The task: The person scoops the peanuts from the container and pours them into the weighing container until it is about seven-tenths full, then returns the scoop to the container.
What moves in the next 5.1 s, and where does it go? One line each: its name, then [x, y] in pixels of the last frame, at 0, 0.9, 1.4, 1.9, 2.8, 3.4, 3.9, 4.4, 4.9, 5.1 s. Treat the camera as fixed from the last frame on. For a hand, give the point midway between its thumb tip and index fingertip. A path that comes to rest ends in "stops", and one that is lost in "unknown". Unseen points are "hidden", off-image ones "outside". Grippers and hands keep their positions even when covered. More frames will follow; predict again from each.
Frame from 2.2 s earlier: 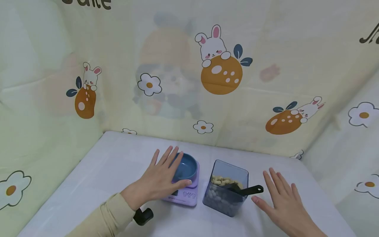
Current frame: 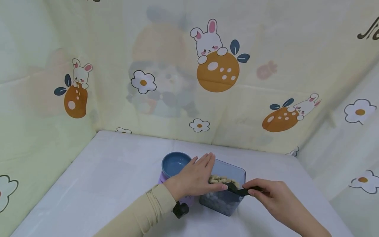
black plastic scoop: [241, 191] [242, 180] [240, 174] [240, 173] [231, 179] [228, 180] [228, 179] [228, 179] [230, 179] [233, 179]
right hand: [249, 187] [260, 176] [254, 170] [250, 167] [242, 169] [239, 171] [241, 171] [241, 172] [245, 172] [249, 172]

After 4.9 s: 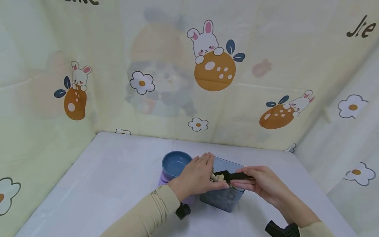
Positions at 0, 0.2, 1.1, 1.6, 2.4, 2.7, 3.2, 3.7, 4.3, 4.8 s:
black plastic scoop: [229, 176] [232, 176] [236, 175] [240, 171] [231, 161] [223, 158] [212, 155] [203, 154] [198, 154] [196, 154]
scoopful of peanuts: [219, 178] [220, 177] [223, 175] [228, 170] [219, 160] [211, 158] [201, 155] [192, 155] [189, 156] [181, 158]
right hand: [243, 169] [247, 168] [253, 169] [259, 166] [250, 156] [242, 153] [230, 149] [221, 148] [214, 148] [210, 148]

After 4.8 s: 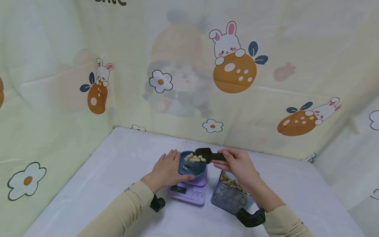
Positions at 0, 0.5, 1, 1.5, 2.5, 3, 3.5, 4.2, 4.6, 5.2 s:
black plastic scoop: [210, 155] [208, 156] [212, 156] [222, 154] [255, 162] [256, 171] [253, 172] [245, 177] [243, 183] [239, 180]
scoopful of peanuts: [195, 159] [187, 166] stops
right hand: [225, 150] [218, 153] [226, 152] [240, 150] [275, 158] [275, 164] [270, 165] [255, 171] [254, 173] [251, 174]

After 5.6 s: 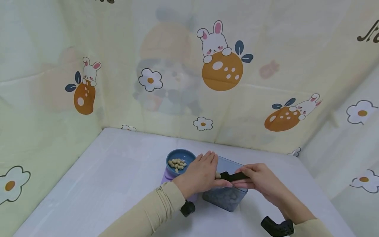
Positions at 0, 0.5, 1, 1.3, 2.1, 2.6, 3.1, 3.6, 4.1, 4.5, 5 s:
black plastic scoop: [231, 176] [230, 178] [230, 176] [227, 176] [235, 174] [239, 174] [243, 171] [241, 167] [230, 157] [220, 155] [211, 153]
scoopful of peanuts: hidden hidden [220, 174] [218, 175] [224, 174] [228, 173] [233, 170] [230, 164] [217, 156] [208, 154] [200, 153]
right hand: [241, 170] [240, 171] [242, 169] [236, 170] [250, 167] [255, 167] [261, 166] [259, 161] [246, 152] [235, 149] [227, 147]

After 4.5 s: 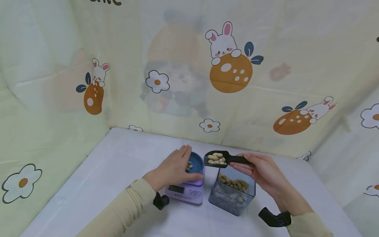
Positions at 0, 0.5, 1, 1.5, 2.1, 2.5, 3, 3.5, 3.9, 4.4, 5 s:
black plastic scoop: [227, 159] [218, 156] [207, 153] [202, 155] [203, 155] [208, 154] [225, 151] [246, 152] [254, 160] [254, 172] [249, 175]
scoopful of peanuts: [216, 159] [208, 156] [197, 155] [186, 166] stops
left hand: [202, 160] [193, 159] [190, 160] [190, 160] unknown
right hand: [243, 153] [235, 150] [223, 147] [214, 149] [214, 151] [222, 149] [243, 146] [264, 148] [271, 154] [270, 162] [260, 169]

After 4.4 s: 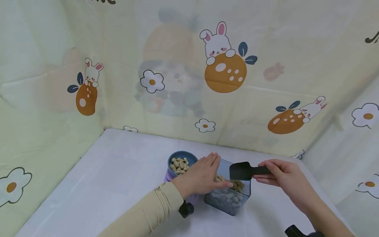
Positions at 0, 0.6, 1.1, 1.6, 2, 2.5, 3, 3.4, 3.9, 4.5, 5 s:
black plastic scoop: [249, 171] [244, 175] [242, 177] [239, 178] [235, 180] [233, 180] [230, 179] [232, 177] [235, 176] [238, 175] [244, 175]
scoopful of peanuts: hidden hidden hidden hidden hidden hidden hidden [220, 181] [224, 179] [225, 176] [229, 176]
right hand: [265, 162] [254, 168] [251, 170] [247, 171] [245, 171] [245, 172] [241, 172] [243, 169] [250, 167] [254, 166] [259, 167]

